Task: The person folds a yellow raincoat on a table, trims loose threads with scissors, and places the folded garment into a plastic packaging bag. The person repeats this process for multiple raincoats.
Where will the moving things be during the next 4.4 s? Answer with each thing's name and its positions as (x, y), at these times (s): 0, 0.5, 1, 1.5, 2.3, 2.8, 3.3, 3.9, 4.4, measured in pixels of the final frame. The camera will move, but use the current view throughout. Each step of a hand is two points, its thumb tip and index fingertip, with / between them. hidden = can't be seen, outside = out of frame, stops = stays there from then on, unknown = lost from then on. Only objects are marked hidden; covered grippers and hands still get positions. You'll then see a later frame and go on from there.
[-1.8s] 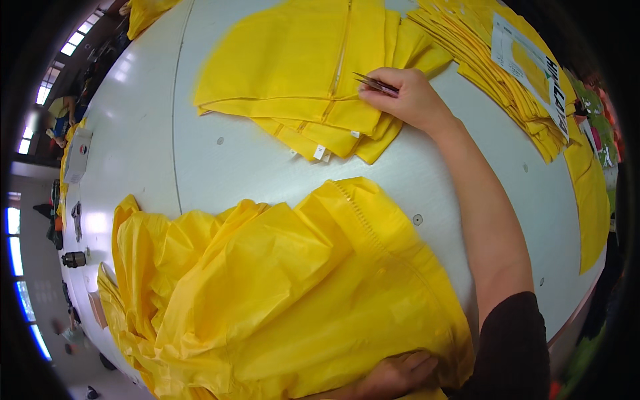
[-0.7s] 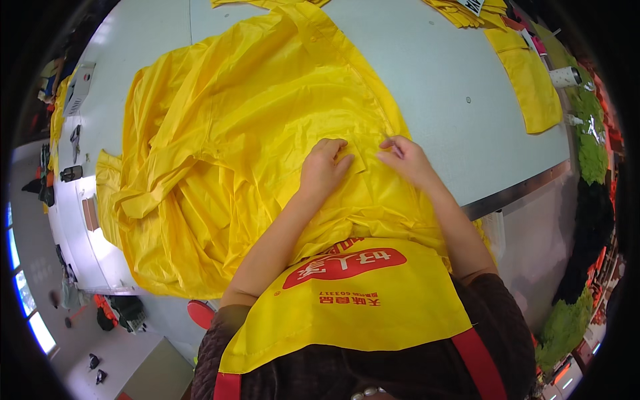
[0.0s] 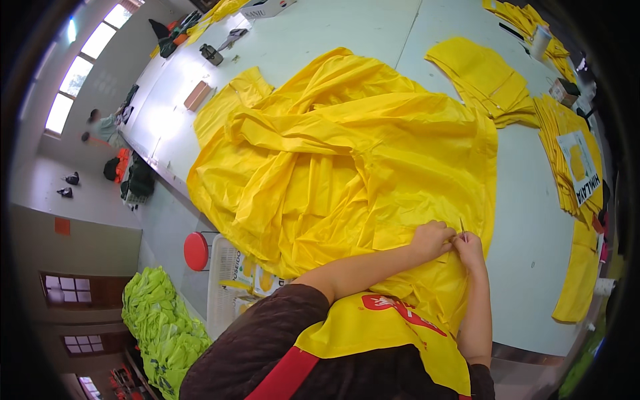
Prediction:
small thread snips: (462, 229) (469, 238) (459, 236) (416, 251) (429, 231) (422, 249) (422, 242) (384, 227) (389, 220)
yellow raincoat: (350, 175) (377, 188) (377, 190) (366, 191) (355, 198) (356, 197) (353, 197) (356, 194) (356, 187)
left hand: (450, 244)/(450, 235) (446, 230)/(444, 226) (445, 227)/(442, 227) (349, 171)/(354, 172) (378, 222)/(377, 218) (382, 224)/(381, 217) (379, 226)/(378, 222) (376, 222)/(373, 220) (374, 223)/(371, 223)
right hand: (455, 237)/(456, 242) (461, 243)/(464, 245) (456, 243)/(461, 244) (419, 255)/(428, 246) (430, 234)/(432, 230) (424, 255)/(423, 243) (417, 248)/(425, 245) (393, 235)/(400, 230) (399, 227)/(405, 227)

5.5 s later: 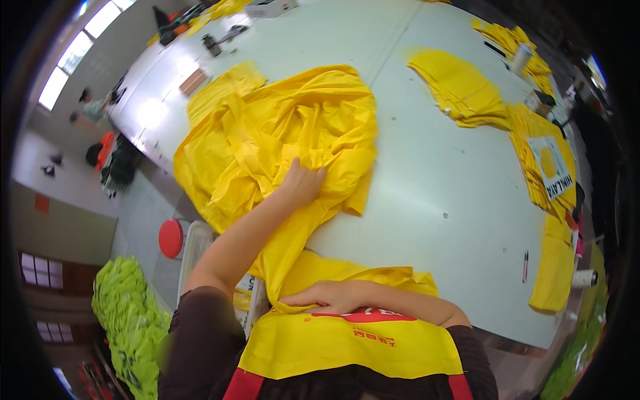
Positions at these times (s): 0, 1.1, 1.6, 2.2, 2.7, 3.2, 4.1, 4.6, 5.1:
yellow raincoat: (285, 160) (222, 341) (194, 145) (334, 154) (341, 161) stops
left hand: (319, 195)/(323, 175) (95, 317)/(88, 313) (69, 118)/(56, 113) (310, 203)/(306, 175) (306, 200)/(295, 178) (308, 199)/(299, 178) (318, 202)/(311, 176) (346, 180)/(334, 160) (243, 290)/(242, 285)
right hand: (306, 321)/(279, 300) outside/(285, 385) unknown

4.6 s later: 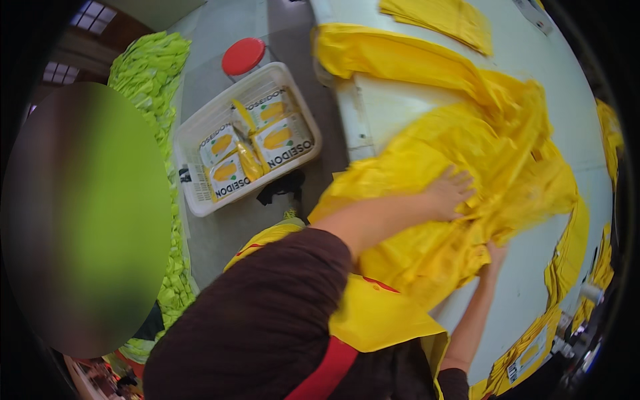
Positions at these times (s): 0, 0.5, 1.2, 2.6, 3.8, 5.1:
yellow POSEIDON raincoat package: (243, 118) (243, 118) (241, 118) (195, 128) (338, 169) hidden
left hand: (462, 215)/(473, 189) (272, 181)/(275, 174) (252, 124)/(235, 124) (183, 168)/(185, 148) (264, 154)/(292, 137) unknown
right hand: (489, 234)/(499, 225) (398, 206)/(412, 189) (277, 218)/(282, 212) (223, 117)/(233, 100) (506, 260)/(523, 263) (553, 259)/(558, 263)

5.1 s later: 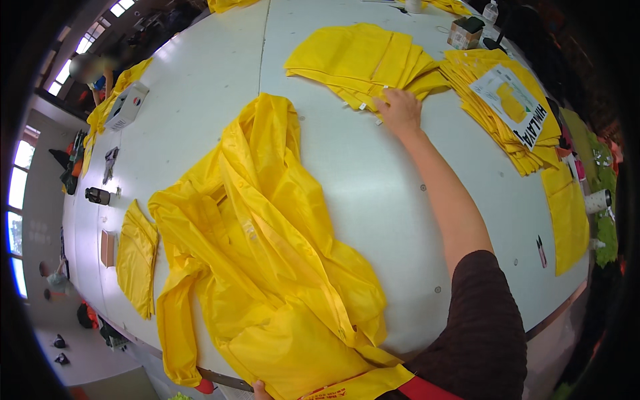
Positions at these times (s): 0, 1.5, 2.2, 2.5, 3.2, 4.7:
yellow POSEIDON raincoat package: hidden hidden hidden (283, 336) (307, 347) (312, 353)
right hand: (380, 103)/(386, 89) (385, 98)/(387, 95) (397, 112)/(405, 100) (389, 91)/(390, 90) (265, 353)/(252, 325) (253, 316)/(244, 300)

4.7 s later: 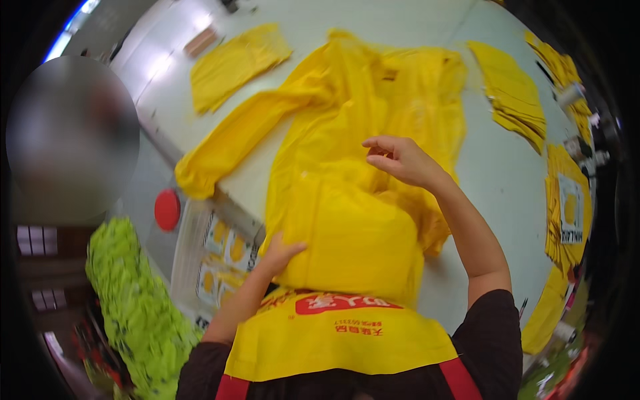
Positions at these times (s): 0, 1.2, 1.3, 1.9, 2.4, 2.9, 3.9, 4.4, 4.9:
yellow POSEIDON raincoat package: (350, 238) (299, 262) (291, 244) (302, 232) (305, 235) (302, 239) (295, 246) (298, 224) (364, 206)
left hand: (303, 245)/(303, 230) (270, 270)/(248, 240) (267, 260)/(242, 232) (275, 253)/(277, 249) (277, 257)/(276, 251) (275, 257)/(274, 252) (275, 257)/(269, 249) (244, 252)/(234, 240) (322, 274)/(329, 245)
right hand: (375, 156)/(370, 143) (318, 320)/(312, 333) (322, 312)/(313, 325) (357, 276)/(355, 271) (347, 295)/(343, 298) (344, 301)/(339, 302) (338, 304)/(336, 305) (358, 283)/(356, 278) (409, 244)/(400, 224)

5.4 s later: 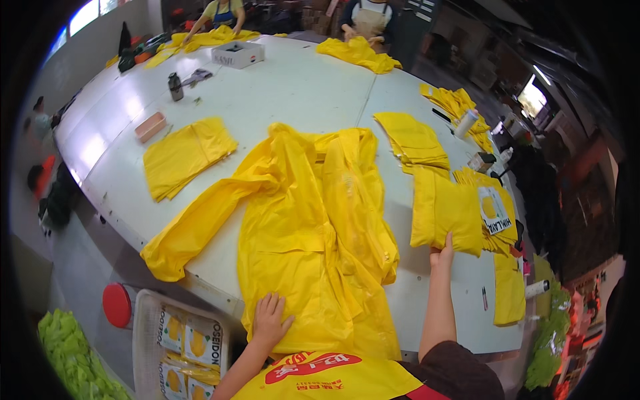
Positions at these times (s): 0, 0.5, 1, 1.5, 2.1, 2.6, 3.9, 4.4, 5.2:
yellow POSEIDON raincoat package: (445, 212) (414, 256) hidden hidden hidden hidden (290, 360) stops
yellow POSEIDON raincoat package: (201, 341) (201, 341) (201, 341) (201, 341) (203, 340) (166, 348) outside outside (142, 396)
left hand: (292, 317)/(283, 299) (291, 319)/(282, 306) (253, 387)/(248, 383) outside outside outside outside outside outside
right hand: (451, 234)/(447, 231) (400, 232)/(400, 231) (225, 357)/(220, 354) (223, 346)/(226, 343) (215, 329)/(219, 330) (190, 353)/(189, 343) (134, 358)/(133, 356) (138, 351)/(142, 355) outside/(130, 373)

